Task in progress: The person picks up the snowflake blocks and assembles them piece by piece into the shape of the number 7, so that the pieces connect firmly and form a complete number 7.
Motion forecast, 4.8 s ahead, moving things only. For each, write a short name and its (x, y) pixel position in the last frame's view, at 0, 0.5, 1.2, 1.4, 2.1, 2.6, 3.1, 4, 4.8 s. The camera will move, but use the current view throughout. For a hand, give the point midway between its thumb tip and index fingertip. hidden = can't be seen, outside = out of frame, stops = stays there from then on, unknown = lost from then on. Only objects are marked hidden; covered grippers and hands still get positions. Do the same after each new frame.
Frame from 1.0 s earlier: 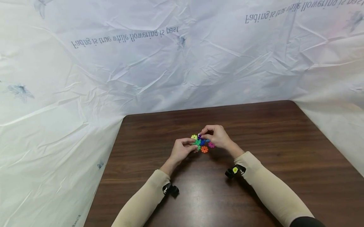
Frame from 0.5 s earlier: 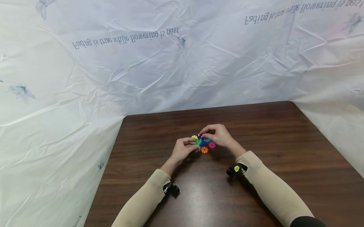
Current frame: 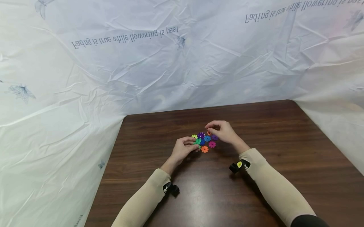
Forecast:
purple snowflake block: (214, 137) (214, 137) (214, 137) (214, 137) (215, 138) (214, 136) (214, 137) (210, 132) (204, 130)
right hand: (208, 129) (211, 130) (213, 131) (214, 133) (214, 137) (214, 136) (214, 137) (211, 130) (207, 127)

